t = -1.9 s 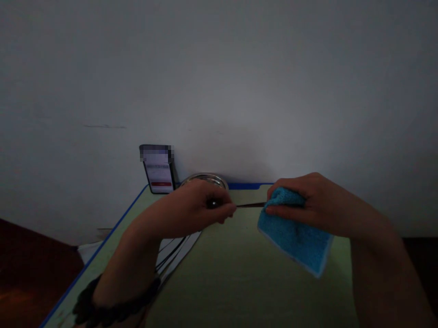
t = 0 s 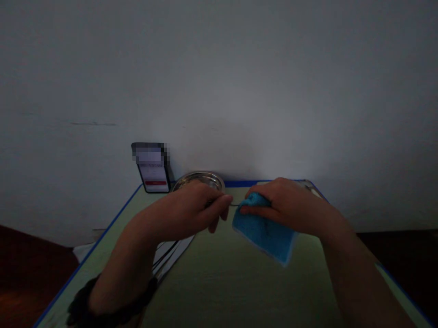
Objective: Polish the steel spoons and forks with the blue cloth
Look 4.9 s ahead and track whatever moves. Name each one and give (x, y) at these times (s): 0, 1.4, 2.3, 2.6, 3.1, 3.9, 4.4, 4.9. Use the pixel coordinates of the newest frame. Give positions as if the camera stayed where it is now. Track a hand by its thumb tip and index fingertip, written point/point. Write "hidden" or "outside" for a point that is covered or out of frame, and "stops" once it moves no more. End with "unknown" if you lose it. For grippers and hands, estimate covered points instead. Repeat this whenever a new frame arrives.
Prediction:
blue cloth: (264, 231) (262, 242) (277, 253) (281, 249) (299, 230) (254, 259) stops
flat-handled steel spoon: (237, 205) (217, 213) (218, 219) (212, 215) (202, 202) (249, 222) (270, 200) (271, 207)
left hand: (234, 201)/(224, 224) (208, 203)/(196, 232) (209, 213)/(189, 237) (203, 207)/(188, 236) (171, 199)/(156, 224) (233, 223)/(221, 227) (255, 208)/(250, 186) (265, 226)/(263, 207)
right hand: (243, 210)/(249, 205) (228, 223)/(242, 227) (241, 227)/(259, 234) (237, 227)/(256, 236) (266, 206)/(284, 216) (265, 253)/(263, 212) (292, 225)/(283, 211) (282, 225)/(277, 216)

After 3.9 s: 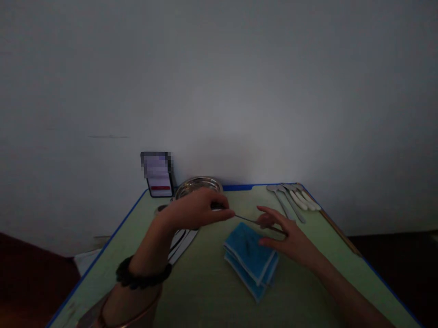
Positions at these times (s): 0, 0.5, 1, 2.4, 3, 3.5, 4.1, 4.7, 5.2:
flat-handled steel spoon: (248, 220) (267, 201) (269, 208) (277, 209) stops
left hand: (234, 213)/(224, 219) (252, 206)/(247, 187) (262, 224)/(260, 207) unknown
right hand: (262, 242)/(260, 208) (285, 219)/(277, 208) (277, 222)/(273, 215) (292, 215)/(290, 206) (293, 214)/(287, 203) (293, 215)/(288, 204) (295, 214)/(288, 203) (244, 239)/(236, 227) (225, 239)/(222, 227)

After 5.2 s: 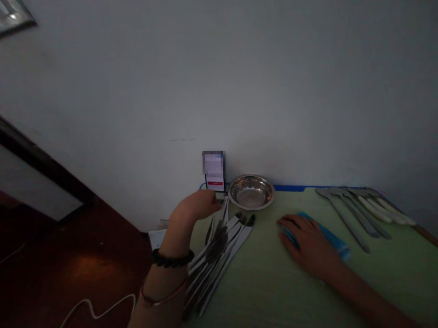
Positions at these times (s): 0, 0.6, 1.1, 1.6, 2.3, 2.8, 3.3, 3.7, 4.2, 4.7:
blue cloth: (320, 237) (320, 237) (306, 227) (316, 246) (310, 237) (347, 208) (296, 224) (297, 210) (298, 221) (295, 220)
shiny rounded-handle steel spoon: (211, 223) (205, 218) (273, 226) (273, 226) (262, 219) (271, 218) (282, 229) (286, 230) (291, 231) (290, 233)
left hand: (222, 209)/(219, 208) (215, 213)/(213, 211) (284, 220)/(281, 226) (282, 225)/(282, 230) (274, 219)/(274, 221) (279, 219)/(281, 219) (293, 233)/(294, 236) (300, 240)/(300, 244) (290, 232)/(281, 247) (292, 235)/(284, 252)
right hand: (284, 235)/(278, 223) (282, 233)/(275, 222) (298, 236)/(294, 219) (333, 227)/(324, 222) (342, 223)/(330, 219) (375, 221)/(364, 212) (304, 227)/(304, 221) (315, 212)/(305, 207) (314, 231)/(310, 216) (312, 217)/(309, 220)

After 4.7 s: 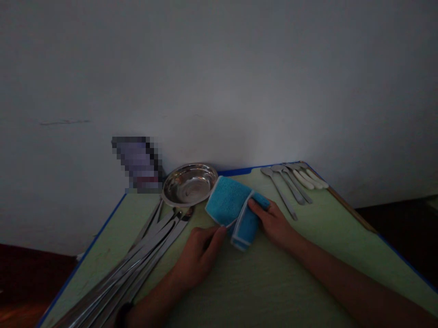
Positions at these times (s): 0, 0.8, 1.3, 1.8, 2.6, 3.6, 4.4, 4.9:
blue cloth: (236, 210) (237, 230) (245, 212) (251, 208) (241, 222) (262, 197) (273, 221) (276, 185)
shiny rounded-handle steel spoon: (228, 226) (219, 222) (219, 214) (217, 214) (218, 221) (233, 203) (236, 192) (239, 183)
left hand: (226, 230)/(218, 252) (206, 214)/(204, 241) (206, 213)/(209, 238) (202, 212)/(205, 238) (209, 220)/(210, 246) (212, 218)/(207, 233) (237, 180)/(233, 191) (215, 194)/(211, 203)
right hand: (248, 204)/(246, 208) (244, 220)/(241, 215) (268, 184)/(247, 193) (255, 198)/(250, 197) (245, 212)/(237, 207) (253, 187)/(254, 187) (248, 202)/(245, 201) (270, 166)/(267, 171)

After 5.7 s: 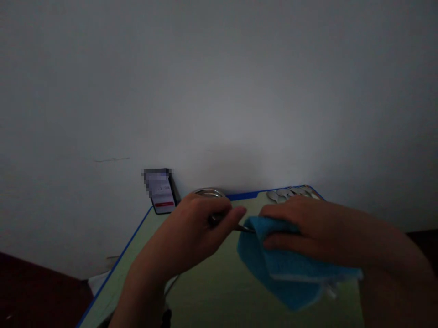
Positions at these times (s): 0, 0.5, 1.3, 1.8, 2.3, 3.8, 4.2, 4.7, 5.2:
blue cloth: (287, 262) (286, 234) (282, 232) (280, 229) (279, 228) (308, 276) (304, 285) (287, 267) (282, 221)
shiny rounded-handle steel spoon: (243, 229) (234, 221) (243, 215) (240, 217) (241, 216) (266, 238) (263, 249) (251, 231) (244, 220)
left hand: (244, 214)/(228, 231) (228, 226)/(219, 240) (252, 218)/(243, 238) (243, 220)/(238, 238) (238, 221)/(233, 240) (230, 237)/(229, 228) (242, 250)/(232, 236) (237, 230)/(230, 240) (218, 234)/(212, 242)
right hand: (265, 244)/(261, 234) (274, 220)/(265, 214) (265, 212)/(260, 207) (268, 212)/(264, 208) (269, 211)/(266, 208) (279, 247)/(278, 247) (275, 258)/(278, 258) (262, 240)/(258, 237) (277, 211)/(273, 206)

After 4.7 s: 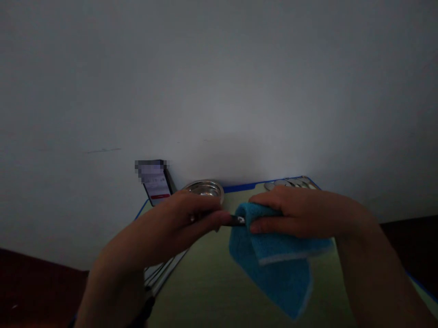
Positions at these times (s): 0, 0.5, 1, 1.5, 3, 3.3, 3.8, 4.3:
blue cloth: (275, 254) (273, 211) (269, 202) (269, 217) (248, 201) (253, 196) (253, 225) (259, 234)
shiny rounded-handle steel spoon: (242, 220) (236, 211) (233, 201) (237, 210) (222, 193) (223, 192) (226, 208) (228, 205)
left hand: (227, 220)/(221, 230) (209, 224)/(204, 232) (242, 204)/(233, 217) (235, 217)/(223, 227) (220, 201)/(210, 212) (219, 201)/(208, 213) (222, 212)/(212, 221) (224, 211)/(212, 222)
right hand: (251, 229)/(249, 227) (268, 201)/(265, 196) (256, 188)/(260, 186) (270, 217)/(250, 203) (247, 196)/(242, 185) (245, 187)/(259, 183) (248, 217)/(242, 213) (243, 211)/(240, 210)

